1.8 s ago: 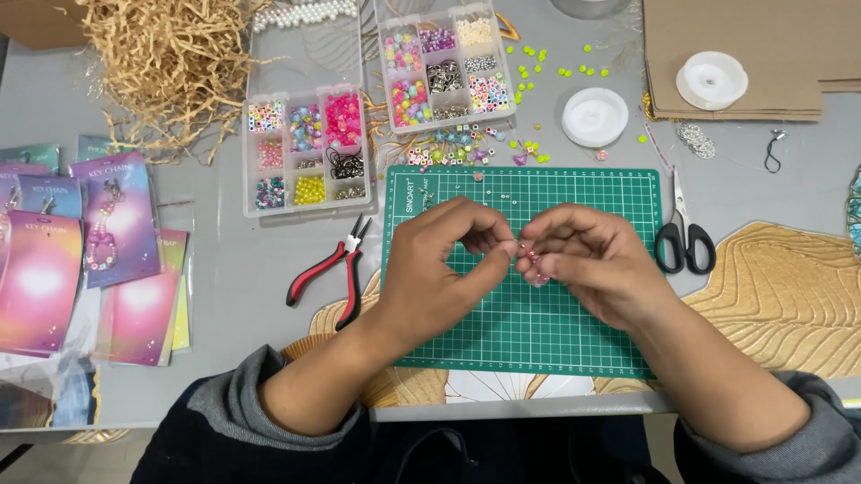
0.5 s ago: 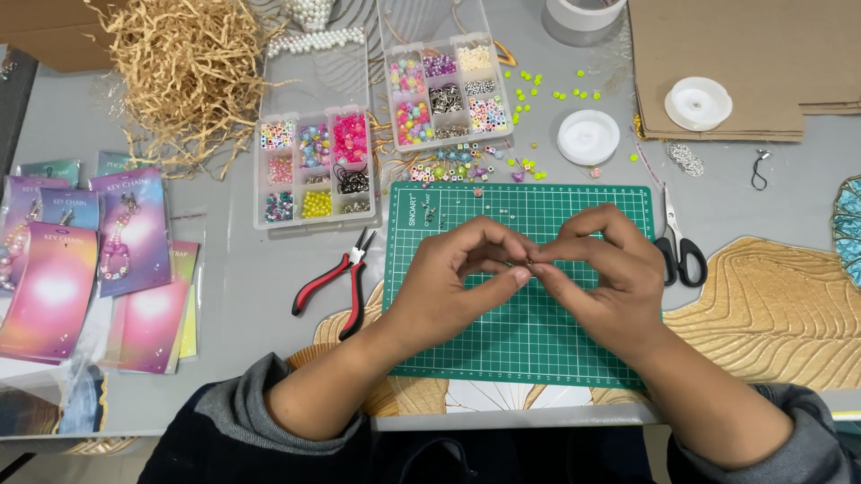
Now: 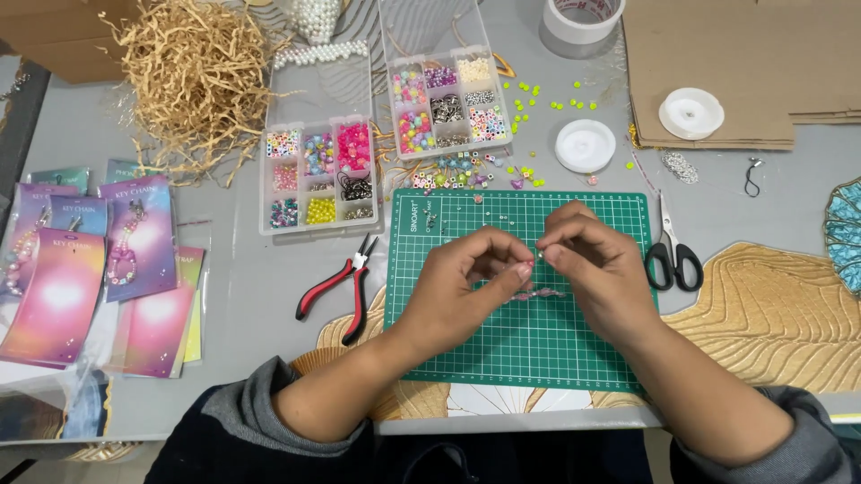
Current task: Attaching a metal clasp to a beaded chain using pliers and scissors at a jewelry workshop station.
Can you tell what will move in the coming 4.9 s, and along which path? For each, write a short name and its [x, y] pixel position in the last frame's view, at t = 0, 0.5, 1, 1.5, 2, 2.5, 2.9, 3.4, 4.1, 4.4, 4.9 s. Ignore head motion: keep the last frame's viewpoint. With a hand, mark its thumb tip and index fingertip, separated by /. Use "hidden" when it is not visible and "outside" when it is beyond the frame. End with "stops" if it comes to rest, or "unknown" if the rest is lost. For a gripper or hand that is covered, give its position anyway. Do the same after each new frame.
pink beaded chain: [525, 290] [514, 291] [517, 291] [489, 301] [454, 291] [461, 299] [469, 296] [474, 295] [450, 298] [448, 303] [457, 297]
black-handled scissors: [670, 245] [670, 245] [670, 245] [686, 272] [558, 285] [546, 286] [548, 283] [549, 279] [625, 235] [622, 240] [617, 247]
left hand: [527, 272]/[532, 257] [520, 270]/[524, 256] [522, 275]/[528, 265] [507, 268]/[505, 261] [478, 251]/[478, 237] [487, 256]/[487, 246] [486, 254]/[481, 244] [486, 246]/[483, 235] [472, 260]/[474, 263] [477, 246]/[482, 237] [490, 261]/[499, 208]
right hand: [545, 247]/[536, 246] [539, 262]/[534, 243] [544, 253]/[551, 221] [682, 294]/[702, 253] [570, 315]/[566, 260] [559, 318]/[567, 276] [562, 304]/[567, 277] [562, 300]/[564, 275] [642, 252]/[640, 232] [527, 269]/[519, 256] [492, 225]/[483, 229]

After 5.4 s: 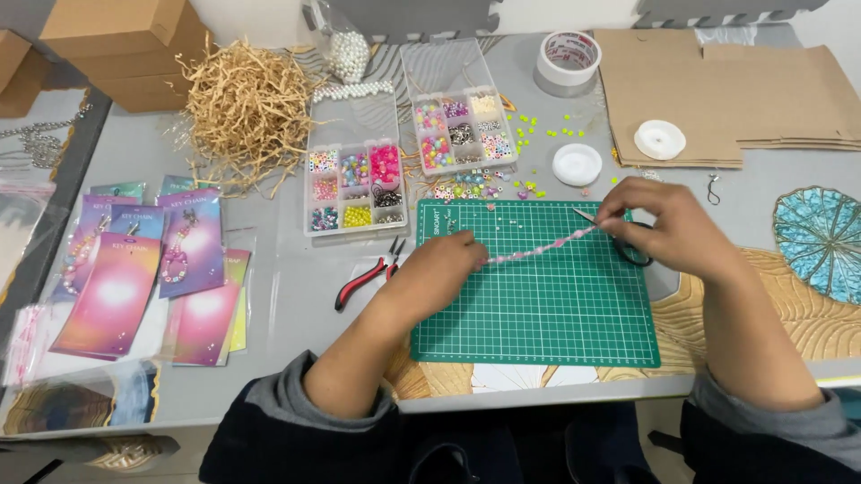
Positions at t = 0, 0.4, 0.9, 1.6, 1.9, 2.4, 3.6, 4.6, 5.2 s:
pink beaded chain: [541, 250] [515, 265] [509, 267] [522, 206] [518, 225] [543, 229] [514, 225] [518, 237] [511, 233]
left hand: [454, 268]/[468, 272] [443, 286]/[459, 252] [431, 279]/[437, 281] [453, 187]/[448, 187] [446, 212]/[438, 212] [474, 226]/[473, 227] [438, 228]/[438, 229] [450, 243]/[444, 237] [401, 203]/[399, 203]
right hand: [601, 223]/[600, 225] [589, 256]/[582, 251] [582, 261]/[582, 254] [590, 215]/[598, 212] [595, 226]/[601, 221] [626, 223]/[629, 218] [588, 218]/[592, 212] [592, 240]/[588, 220] [614, 202]/[619, 194]

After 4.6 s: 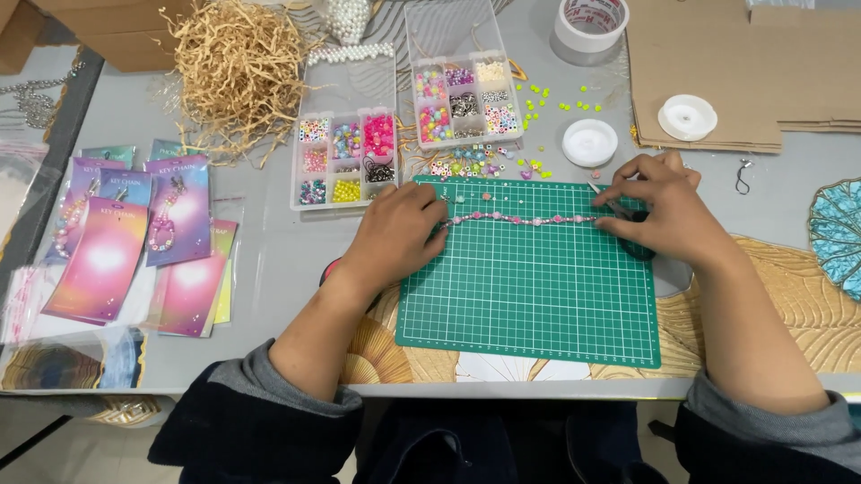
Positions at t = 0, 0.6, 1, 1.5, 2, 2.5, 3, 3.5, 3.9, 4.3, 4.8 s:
clear bead box with hot pink and yellow beads: [346, 141] [346, 141] [346, 141] [346, 141] [346, 141] [346, 141] [336, 140] [317, 141] [324, 147] stops
left hand: [443, 226]/[437, 219] [389, 181]/[387, 181] [352, 163]/[354, 159] [378, 177]/[374, 172] [374, 170]/[380, 162] [392, 203]/[394, 183] [382, 207]/[384, 184] [360, 207]/[363, 187] [378, 191]/[376, 173] [432, 141]/[430, 144] [405, 134]/[397, 138]
right hand: [598, 229]/[596, 207] [627, 188]/[633, 179] [619, 162]/[617, 157] [466, 168]/[466, 163] [457, 113]/[455, 111] [451, 153]/[447, 146] [463, 135]/[459, 125] [483, 139]/[478, 129] [482, 134]/[476, 125] [484, 125]/[479, 118] [464, 131]/[461, 122]

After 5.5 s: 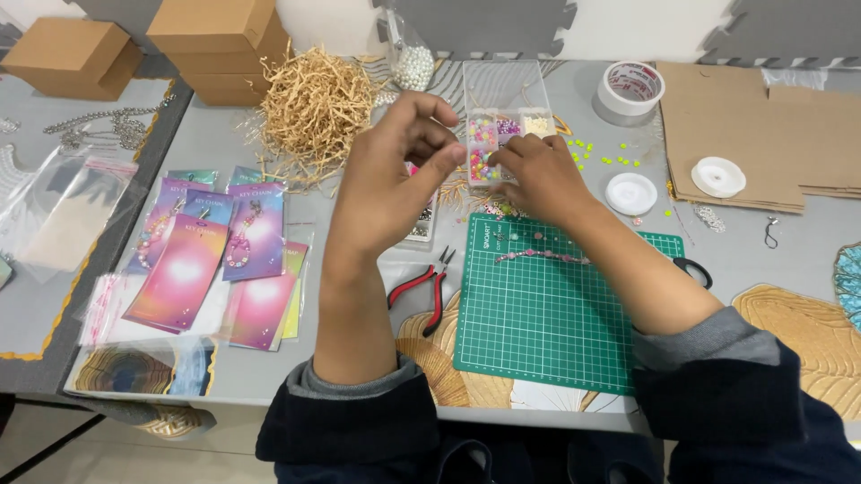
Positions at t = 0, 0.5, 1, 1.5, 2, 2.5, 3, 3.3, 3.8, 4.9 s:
clear bead box with pastel and purple beads: [509, 130] [540, 175] stops
thin clear thread: hidden [572, 229] [581, 315] [601, 343] [607, 357] [606, 367] [614, 368] [614, 372] hidden hidden
left hand: [462, 149]/[452, 125] [562, 245]/[566, 223] [494, 309]/[512, 312] [469, 330]/[482, 339] [474, 342]/[484, 347] [455, 352]/[479, 353] [455, 348]/[486, 349] [468, 355]/[470, 361] [460, 353]/[472, 362] [465, 362]/[479, 347]
right hand: [494, 190]/[492, 163] [573, 241]/[577, 234] [656, 316]/[658, 320] [687, 347]/[690, 349] [719, 376]/[719, 368] [734, 389]/[730, 384] [743, 400]/[741, 390] [755, 405]/[754, 398] [717, 400]/[726, 378] [601, 376]/[605, 379]

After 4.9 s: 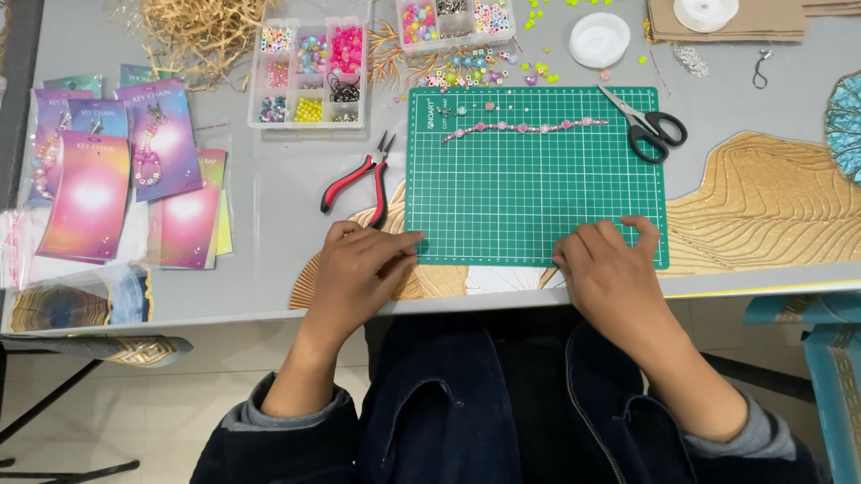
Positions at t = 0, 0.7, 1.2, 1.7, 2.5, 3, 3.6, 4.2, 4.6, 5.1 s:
left hand: [411, 254]/[422, 235] [410, 254]/[421, 237] [402, 252]/[413, 257] [404, 255]/[410, 262] [442, 276]/[424, 283] [380, 254]/[411, 256] [374, 252]/[410, 257] [377, 246]/[410, 263] [378, 246]/[410, 263] [384, 248]/[417, 257]
right hand: [561, 251]/[566, 254] [582, 259]/[592, 263] [581, 259]/[593, 261] [581, 260]/[595, 260] [581, 256]/[591, 261] [590, 259]/[592, 266] [608, 264]/[576, 264] [604, 267]/[575, 262] [605, 271]/[566, 260] [625, 261]/[554, 259]

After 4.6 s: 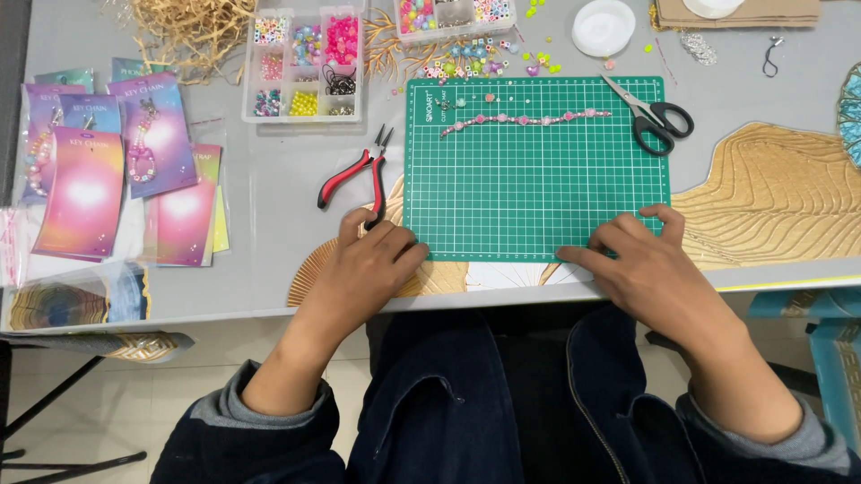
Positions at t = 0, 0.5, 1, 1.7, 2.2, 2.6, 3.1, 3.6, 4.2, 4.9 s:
left hand: [374, 240]/[407, 258] [380, 243]/[414, 252] [382, 243]/[414, 253] [381, 243]/[414, 249] [384, 245]/[415, 249] [385, 244]/[417, 248] [384, 243]/[416, 249] [385, 244]/[417, 248] [389, 242]/[415, 249] [573, 255]/[574, 257]
right hand: [606, 265]/[566, 254] [626, 255]/[553, 253] [630, 254]/[552, 248] [624, 253]/[554, 249] [610, 264]/[583, 250] [619, 259]/[592, 255] [618, 261]/[597, 255] [617, 259]/[599, 256] [614, 258]/[599, 259] [606, 261]/[603, 263]

